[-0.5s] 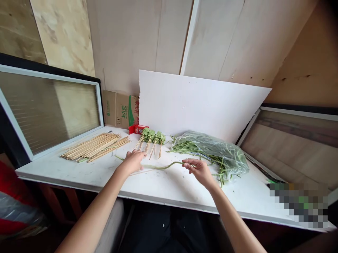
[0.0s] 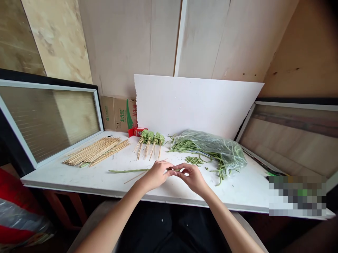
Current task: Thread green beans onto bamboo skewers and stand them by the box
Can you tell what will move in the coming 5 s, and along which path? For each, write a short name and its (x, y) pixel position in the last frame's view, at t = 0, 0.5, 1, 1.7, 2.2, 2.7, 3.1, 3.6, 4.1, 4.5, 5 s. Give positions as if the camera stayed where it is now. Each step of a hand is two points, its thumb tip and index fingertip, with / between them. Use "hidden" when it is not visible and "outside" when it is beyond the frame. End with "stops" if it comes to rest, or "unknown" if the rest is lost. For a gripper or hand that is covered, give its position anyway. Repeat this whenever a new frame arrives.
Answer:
long green bean: (144, 170) (140, 165) (141, 168) (143, 170) (140, 169) (140, 170) (140, 170) (139, 169) (138, 170) stops
left hand: (176, 169)/(177, 171) (175, 169)/(176, 172) (176, 172)/(174, 176) (176, 174)/(176, 179) (176, 173)/(175, 176) (175, 172)/(176, 173) (174, 172)/(176, 172) (175, 170)/(176, 172) (175, 169)/(176, 174) (172, 167)/(173, 168) (175, 171)/(175, 169)
right hand: (174, 170)/(173, 169) (177, 168)/(176, 168) (176, 170)/(177, 173) (176, 172)/(178, 176) (176, 170)/(177, 172) (177, 169)/(176, 170) (176, 168)/(176, 172) (175, 173)/(178, 176) (176, 172)/(179, 173) (196, 155)/(195, 159) (199, 158)/(202, 159)

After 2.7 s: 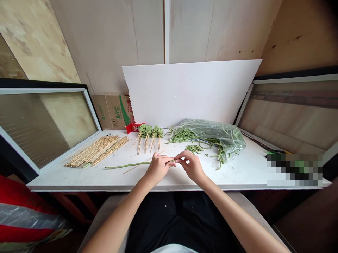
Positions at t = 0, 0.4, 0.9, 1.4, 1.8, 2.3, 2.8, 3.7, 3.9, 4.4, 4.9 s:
short green bean piece: hidden hidden hidden hidden hidden hidden (201, 144) (175, 160) (175, 161) (175, 162) (177, 163)
right hand: (176, 159)/(175, 160) (175, 158)/(176, 162) (174, 163)/(178, 166) (175, 161)/(179, 163) (195, 143)/(194, 147) (199, 146)/(201, 147) (201, 135)/(199, 143) (172, 164)/(173, 161) (172, 162)/(173, 161) (174, 162)/(174, 162) (174, 165)/(175, 165)

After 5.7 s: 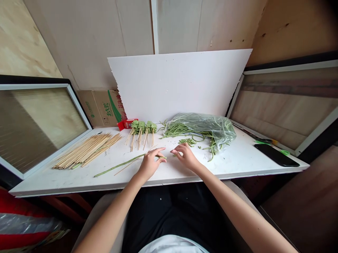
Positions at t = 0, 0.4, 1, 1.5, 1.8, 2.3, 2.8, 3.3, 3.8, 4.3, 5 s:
left hand: (165, 158)/(166, 149) (162, 158)/(164, 151) (162, 155)/(164, 156) (165, 158)/(165, 164) (165, 159)/(165, 165) (158, 152)/(159, 158) (158, 155)/(167, 151) (161, 155)/(164, 148) (160, 153)/(162, 153) (161, 157)/(165, 160) (155, 155)/(161, 158)
right hand: (171, 153)/(170, 155) (165, 156)/(166, 160) (164, 159)/(164, 156) (167, 158)/(166, 160) (166, 159)/(167, 160) (180, 145)/(179, 145) (180, 152)/(173, 153) (165, 158)/(163, 153) (164, 157)/(164, 154) (170, 157)/(165, 159) (175, 146)/(174, 148)

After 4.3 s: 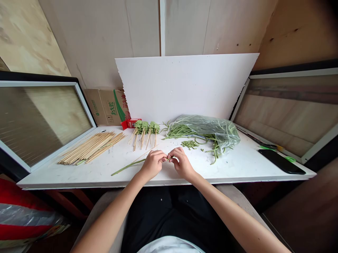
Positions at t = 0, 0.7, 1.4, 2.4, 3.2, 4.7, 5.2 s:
left hand: (163, 157)/(168, 161) (158, 156)/(163, 158) (164, 156)/(167, 158) (162, 156)/(166, 148) (164, 157)/(168, 160) (161, 153)/(163, 155) (160, 154)/(164, 147)
right hand: (172, 158)/(168, 160) (178, 147)/(177, 149) (181, 150)/(175, 151) (169, 155)/(167, 153) (170, 156)/(168, 158) (182, 151)/(176, 151) (175, 150)/(171, 148)

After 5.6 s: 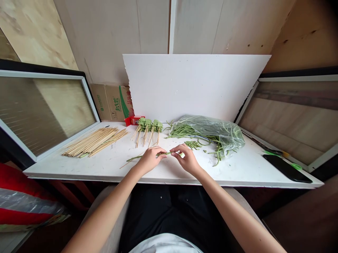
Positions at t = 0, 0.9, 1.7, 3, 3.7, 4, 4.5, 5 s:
long green bean: (148, 155) (147, 158) (141, 155) (150, 156) (151, 156) (152, 156) (155, 158) (156, 156)
left hand: (167, 156)/(168, 153) (168, 158)/(169, 163) (161, 149)/(164, 154) (164, 157)/(169, 150) (164, 155)/(167, 158) (161, 157)/(166, 161) (164, 156)/(164, 162) (163, 154)/(165, 158)
right hand: (171, 153)/(170, 152) (172, 156)/(169, 159) (186, 144)/(184, 144) (174, 151)/(170, 148) (167, 156)/(167, 156) (169, 155)/(167, 158) (176, 152)/(173, 156) (183, 149)/(180, 147)

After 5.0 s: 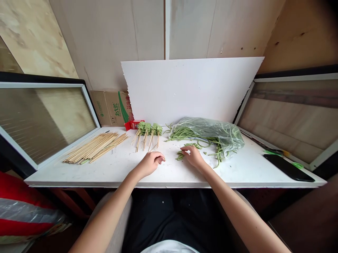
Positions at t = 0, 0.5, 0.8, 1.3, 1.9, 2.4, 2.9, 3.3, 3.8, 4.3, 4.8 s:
short green bean piece: hidden hidden hidden hidden hidden hidden hidden (192, 148) (191, 148) (170, 158) (172, 161)
left hand: (163, 158)/(165, 162) (165, 160)/(166, 162) (166, 161)/(167, 161) (165, 159)/(169, 158) (164, 158)/(168, 158) (164, 159)/(168, 158) (164, 158)/(168, 158) (164, 158)/(167, 158) (165, 160)/(168, 156) (169, 162)/(169, 156) (168, 162)/(170, 166)
right hand: (183, 151)/(180, 150) (182, 158)/(181, 159) (182, 155)/(181, 157) (184, 157)/(180, 155) (189, 156)/(183, 153) (196, 157)/(190, 152) (196, 154)/(189, 151) (197, 148)/(190, 145) (192, 149)/(187, 148) (170, 160)/(169, 159) (174, 161)/(169, 163)

